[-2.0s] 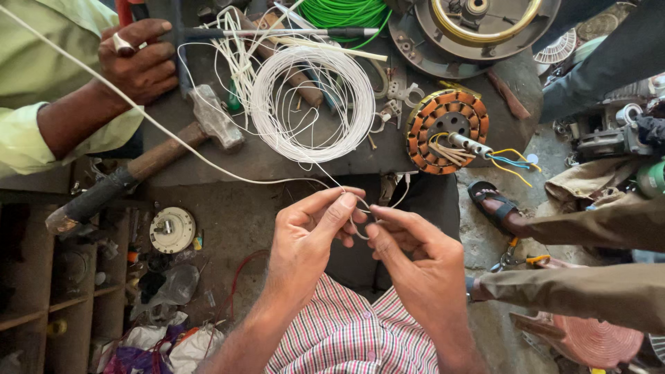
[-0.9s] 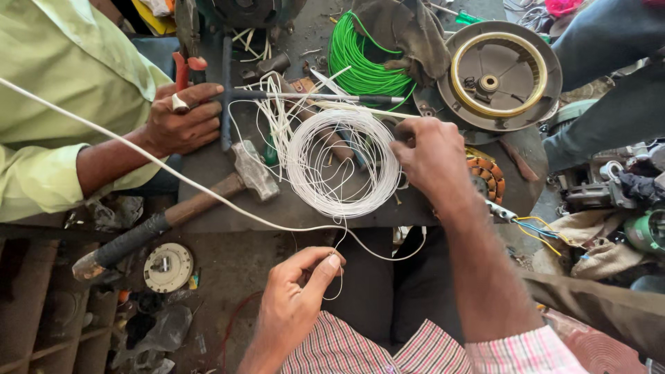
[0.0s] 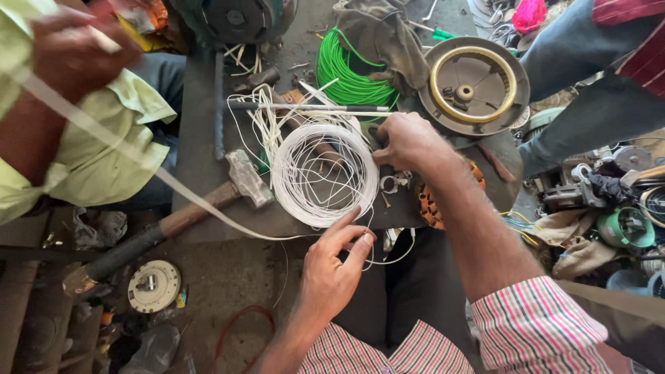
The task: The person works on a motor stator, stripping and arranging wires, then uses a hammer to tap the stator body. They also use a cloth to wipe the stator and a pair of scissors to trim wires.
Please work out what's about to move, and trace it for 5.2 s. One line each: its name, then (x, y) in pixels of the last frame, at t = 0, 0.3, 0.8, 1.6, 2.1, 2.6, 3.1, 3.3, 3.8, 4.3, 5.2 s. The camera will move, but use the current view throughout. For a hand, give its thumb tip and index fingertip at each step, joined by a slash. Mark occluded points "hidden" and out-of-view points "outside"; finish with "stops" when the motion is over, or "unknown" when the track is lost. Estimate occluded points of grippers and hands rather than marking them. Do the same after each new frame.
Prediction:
coil of white wire: (325, 175) (325, 175) (325, 175) (325, 175) (325, 175) (325, 175) (325, 175) (325, 175) (325, 175) (325, 175) (428, 141)
green-handled scissors: (374, 133) (374, 128) (375, 129) (446, 95) (516, 144) (365, 312) (357, 292) (359, 284) (385, 64) stops
short piece of white wire: hidden hidden hidden hidden hidden hidden hidden (325, 231) (324, 243) (297, 236) (282, 184)
long cream insulation sleeve: (353, 112) (353, 112) (353, 112) (353, 112) (353, 112) (353, 112) (353, 112) (353, 112) (353, 112) (360, 98) (381, 55)
left hand: (367, 239)/(369, 233) (361, 235)/(364, 228) (343, 229)/(350, 224) (336, 224)/(341, 218) (321, 225)/(328, 222) (321, 240)/(325, 234) (323, 244)/(327, 238) (321, 236)/(325, 230) (317, 248)/(327, 248) (312, 223)/(312, 215) (276, 193)/(290, 186)
right hand: (377, 161)/(385, 148) (379, 153)/(382, 139) (375, 152)/(383, 138) (471, 119)/(497, 111) (510, 189)/(502, 169) (360, 349)/(363, 348) (356, 322)/(372, 329) (355, 315)/(367, 322) (393, 102)/(406, 80) (331, 187)/(367, 125) (468, 94)/(469, 51)

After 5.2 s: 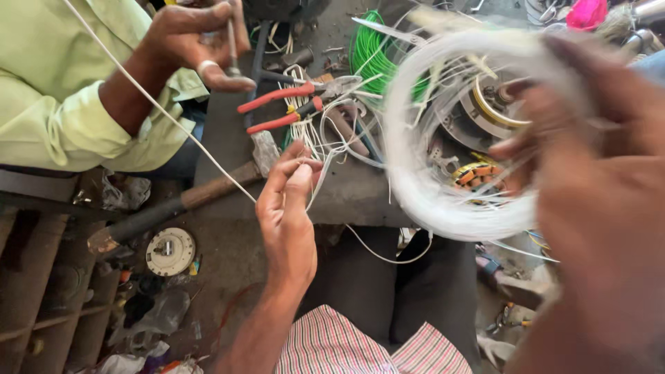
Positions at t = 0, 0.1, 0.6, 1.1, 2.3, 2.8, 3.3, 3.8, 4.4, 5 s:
coil of white wire: (488, 135) (528, 122) (595, 118) (614, 98) hidden outside outside hidden hidden hidden
short piece of white wire: (310, 163) (310, 159) (344, 113) hidden hidden hidden hidden (470, 303) (487, 304) (502, 285)
long cream insulation sleeve: (457, 25) (486, 42) (624, 16) (563, 41) hidden (443, 97) stops
left hand: (302, 172)/(318, 166) (305, 169)/(319, 161) (340, 126)/(350, 125) outside outside outside (326, 47)/(325, 40) (491, 286)/(496, 278) (495, 288)/(490, 285) (476, 255)/(571, 203)
right hand: (544, 87)/(553, 35) (592, 70)/(592, 32) outside outside unknown

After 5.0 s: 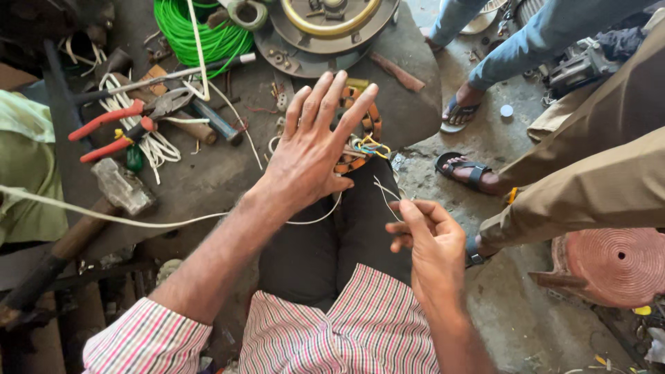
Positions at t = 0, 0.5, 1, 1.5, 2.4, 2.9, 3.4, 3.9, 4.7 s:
short piece of white wire: (390, 202) (426, 200) (369, 230) (356, 241) hidden hidden hidden hidden hidden
copper-wound motor stator: (351, 129) (337, 141) (323, 178) (329, 195) (381, 196) (373, 197) (369, 210) (373, 211) (349, 171)
left hand: (348, 185)/(367, 88) (359, 191)/(310, 79) (242, 218)/(334, 124) (267, 278)/(281, 113) (365, 321)/(276, 132) (366, 311)/(287, 136) (350, 327)/(304, 141) (361, 323)/(302, 147) (356, 228)/(341, 141)
right hand: (410, 207)/(404, 206) (457, 210)/(455, 218) (427, 240)/(428, 242) (391, 226)/(384, 235) (420, 206)/(392, 198) (386, 232)/(380, 197) (394, 242)/(392, 213) (398, 222)/(390, 200) (361, 190)/(356, 168)

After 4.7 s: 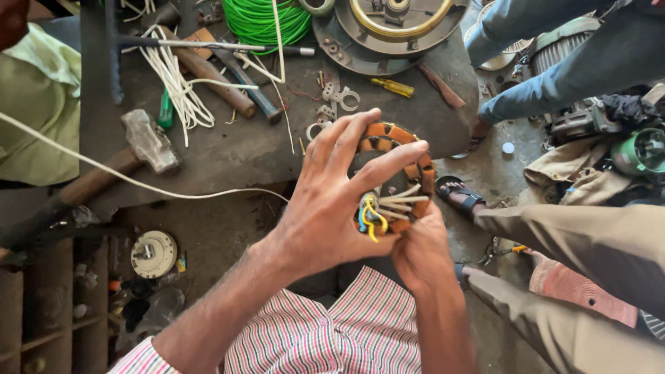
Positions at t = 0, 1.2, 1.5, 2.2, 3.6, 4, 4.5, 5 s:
copper-wound motor stator: (387, 177) (362, 126) (379, 125) (379, 114) (382, 115) (388, 121) (390, 120) (386, 124)
left hand: (397, 234)/(417, 147) (355, 177)/(399, 102) (369, 172)/(407, 94) (360, 168)/(355, 91) (324, 131)/(309, 105) (390, 166)/(391, 147) (397, 161)/(391, 142) (399, 163)/(391, 147)
right hand: (396, 198)/(394, 176) (412, 161)/(417, 147) (386, 154)/(412, 120) (402, 104)/(417, 100) (410, 145)/(419, 124) (405, 166)/(410, 149) (413, 157)/(422, 149) (411, 160)/(417, 151)

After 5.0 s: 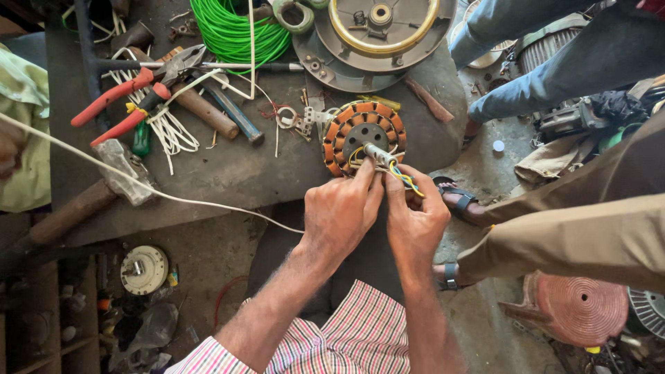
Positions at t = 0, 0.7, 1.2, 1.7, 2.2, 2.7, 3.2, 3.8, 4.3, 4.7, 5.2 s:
left hand: (379, 179)/(370, 163) (379, 175)/(372, 164) (378, 175)/(371, 173) (374, 173)/(366, 167) (375, 172)/(365, 169) (375, 174)/(365, 172) (373, 175)/(364, 178) (373, 171)/(363, 176) (373, 173)/(365, 171) (362, 173)/(356, 157) (361, 167)/(357, 157)
right hand: (391, 176)/(397, 165) (391, 179)/(396, 167) (381, 154)/(391, 142) (373, 160)/(388, 144) (373, 161)/(386, 146) (373, 158)/(386, 144) (375, 161)/(387, 143) (378, 156)/(391, 140) (380, 132)/(381, 137) (393, 168)/(402, 157) (380, 181)/(381, 162)

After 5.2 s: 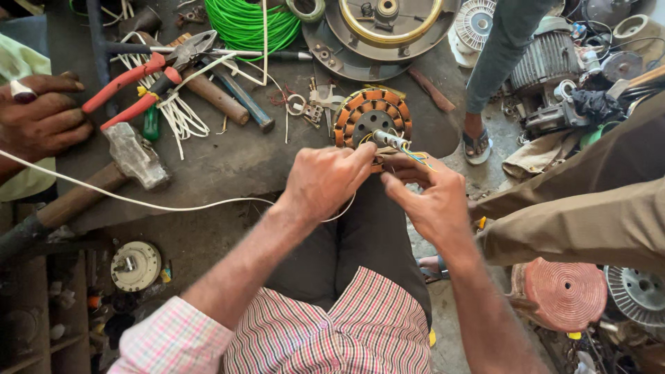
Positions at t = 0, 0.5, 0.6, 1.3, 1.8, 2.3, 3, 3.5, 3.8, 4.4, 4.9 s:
left hand: (367, 160)/(364, 151) (355, 158)/(357, 150) (359, 162)/(355, 158) (364, 163)/(354, 155) (361, 160)/(363, 148) (358, 161)/(367, 145) (358, 163)/(370, 144) (359, 166)/(361, 150) (356, 167)/(364, 147) (363, 163)/(352, 158) (369, 160)/(364, 148)
right hand: (388, 174)/(388, 155) (396, 153)/(398, 143) (395, 150)/(399, 142) (384, 153)/(391, 138) (389, 160)/(396, 150) (380, 169)/(386, 163) (373, 160)/(372, 154) (372, 161)/(373, 160) (376, 159)/(375, 161) (375, 160)/(377, 165) (403, 166)/(410, 159)

